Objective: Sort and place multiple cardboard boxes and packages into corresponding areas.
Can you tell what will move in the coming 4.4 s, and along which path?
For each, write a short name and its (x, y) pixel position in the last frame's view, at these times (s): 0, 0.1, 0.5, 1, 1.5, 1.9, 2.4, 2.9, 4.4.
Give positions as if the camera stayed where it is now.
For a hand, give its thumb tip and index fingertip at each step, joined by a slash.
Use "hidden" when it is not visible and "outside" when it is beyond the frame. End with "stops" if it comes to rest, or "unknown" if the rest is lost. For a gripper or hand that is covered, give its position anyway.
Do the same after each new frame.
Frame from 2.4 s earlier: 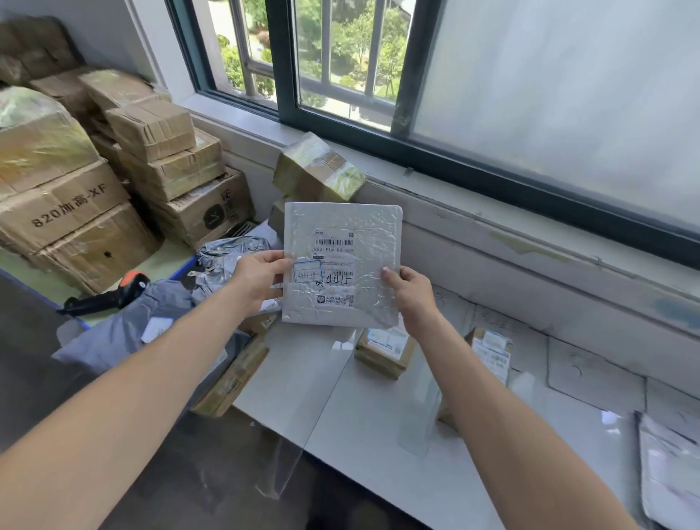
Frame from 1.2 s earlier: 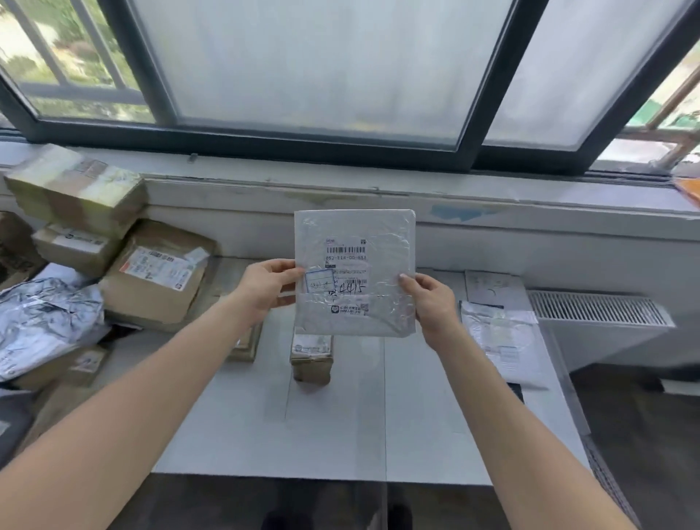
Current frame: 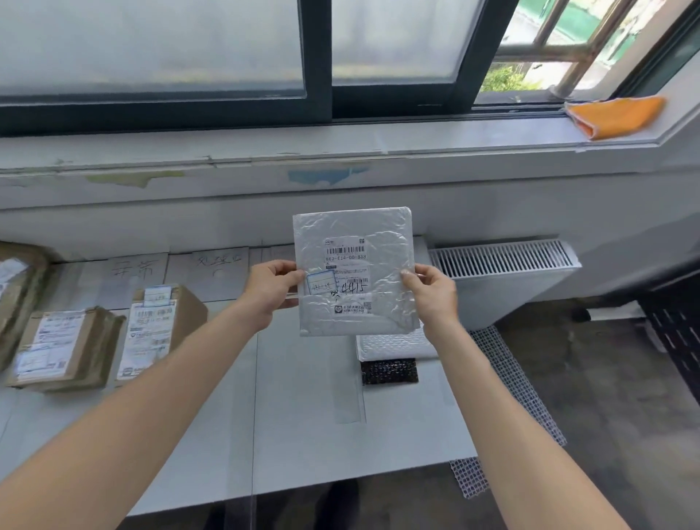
white padded mailer: (355, 272) (358, 272) (378, 289) (401, 313) stops
left hand: (303, 273)/(304, 271) (308, 274)/(309, 272) (332, 288)/(329, 283) (362, 310)/(356, 302) (363, 291)/(350, 268) (299, 277)/(284, 249) (49, 288)/(19, 259) outside outside
right hand: (403, 271)/(407, 269) (407, 271)/(411, 269) (427, 286)/(429, 286) (456, 310)/(452, 307) (414, 286)/(421, 271) (350, 272)/(355, 249) (135, 274)/(138, 239) outside outside

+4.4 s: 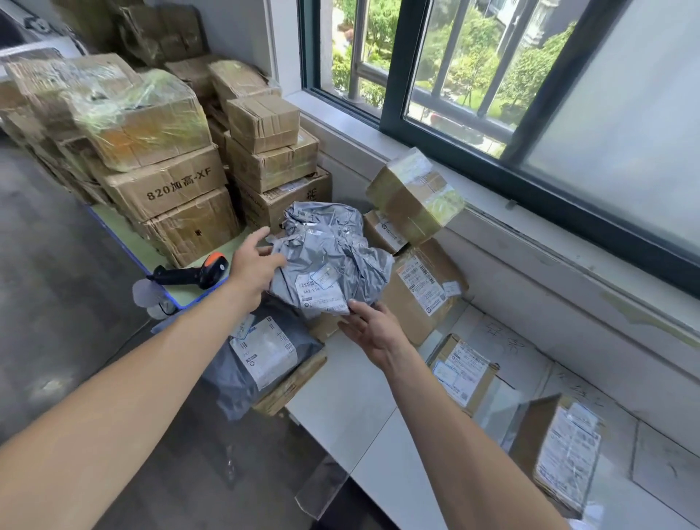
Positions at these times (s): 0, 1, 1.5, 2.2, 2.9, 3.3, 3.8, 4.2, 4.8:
crumpled silver-grey plastic parcel: (326, 262) (444, 314) (472, 335) (578, 398) outside outside outside outside outside
left hand: (286, 260)/(270, 229) (418, 326)/(417, 317) (456, 351)/(457, 340) (575, 413)/(576, 403) outside outside outside outside outside
right hand: (346, 304)/(354, 300) (485, 346)/(488, 345) (521, 375)/(522, 371) (653, 457)/(655, 455) outside outside outside outside outside

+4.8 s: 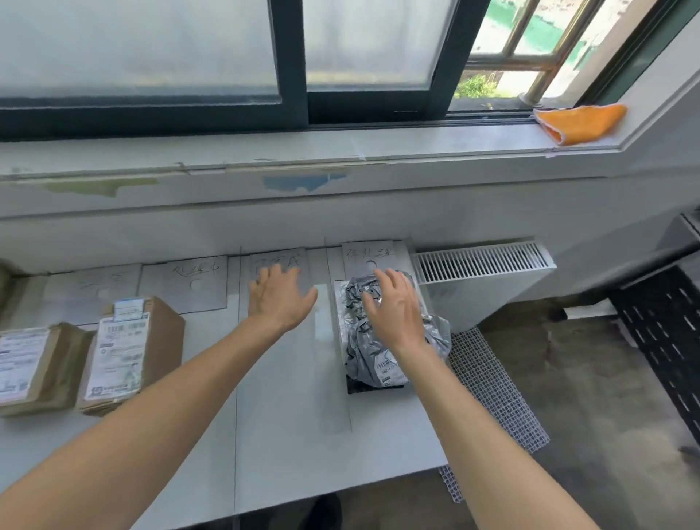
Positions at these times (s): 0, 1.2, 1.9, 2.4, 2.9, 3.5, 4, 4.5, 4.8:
left hand: (314, 286)/(296, 267) outside outside outside outside outside outside outside outside
right hand: (367, 291)/(379, 269) outside outside outside outside outside outside outside outside

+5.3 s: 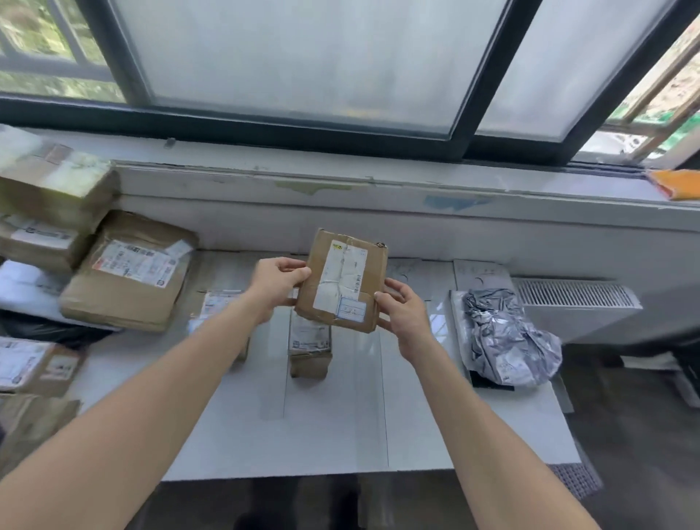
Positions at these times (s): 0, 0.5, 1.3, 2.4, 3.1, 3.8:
small flat cardboard box with long white label: (342, 280) (420, 301) (411, 334) stops
left hand: (308, 271)/(306, 266) (399, 298)/(402, 291) (395, 329)/(401, 332) (289, 262)/(275, 244) (35, 270)/(17, 256) outside
right hand: (376, 295)/(382, 281) (457, 311)/(454, 297) (441, 333)/(436, 336) (332, 265)/(335, 239) (102, 267)/(104, 234) (60, 215)/(71, 185)

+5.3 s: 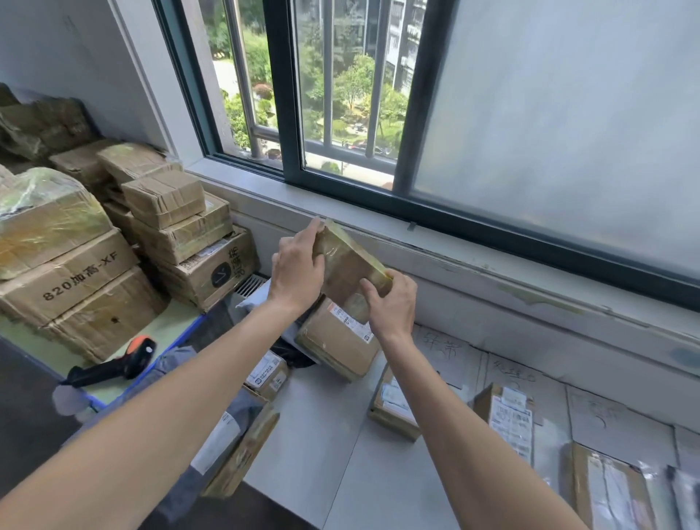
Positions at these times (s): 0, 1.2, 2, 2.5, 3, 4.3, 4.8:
cardboard box wrapped in yellow tape: (350, 268) (409, 304) (421, 309) (433, 321) (488, 353) (567, 437) (561, 450)
left hand: (319, 253)/(315, 215) (390, 278)/(360, 254) (401, 306)/(401, 287) (416, 314)/(419, 293) (472, 342)/(474, 328) (559, 417)/(554, 420) (560, 424)/(558, 428)
right hand: (365, 278)/(384, 270) (413, 339)/(447, 319) (455, 335)/(458, 320) (464, 328)/(450, 323) (520, 369)/(508, 360) (606, 457)/(597, 445) (591, 465)/(585, 458)

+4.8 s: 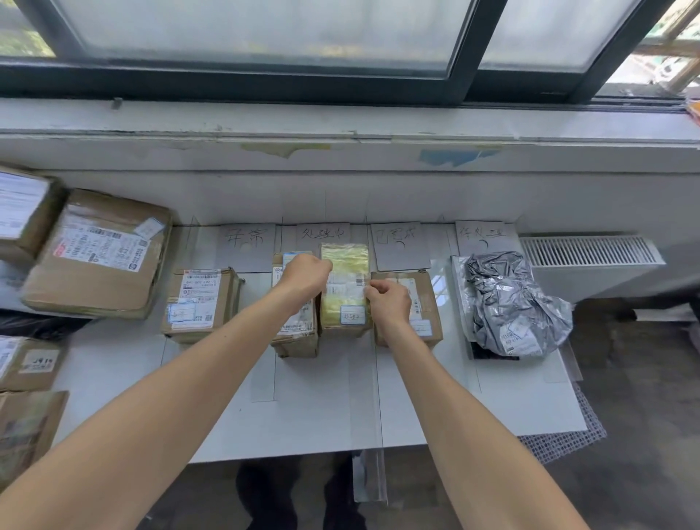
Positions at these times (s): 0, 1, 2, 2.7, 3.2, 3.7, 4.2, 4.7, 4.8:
large flat cardboard box with red-marked label: (100, 254) (100, 254) (100, 254) (101, 255) (87, 252) (101, 230) (123, 219) (119, 225) (121, 226)
left hand: (324, 267)/(319, 271) (154, 232)/(146, 214) outside (42, 276)/(41, 274) (25, 275)/(18, 266) (34, 259)/(26, 264) (33, 258)/(33, 245) (9, 242)/(5, 225) (15, 246)/(11, 229)
right hand: (369, 287)/(367, 284) (203, 231)/(210, 198) (49, 264)/(68, 238) (101, 277)/(139, 278) (88, 276)/(141, 271) (108, 267)/(178, 244) (172, 240)/(196, 242) (162, 267)/(188, 264) (164, 267)/(190, 264)

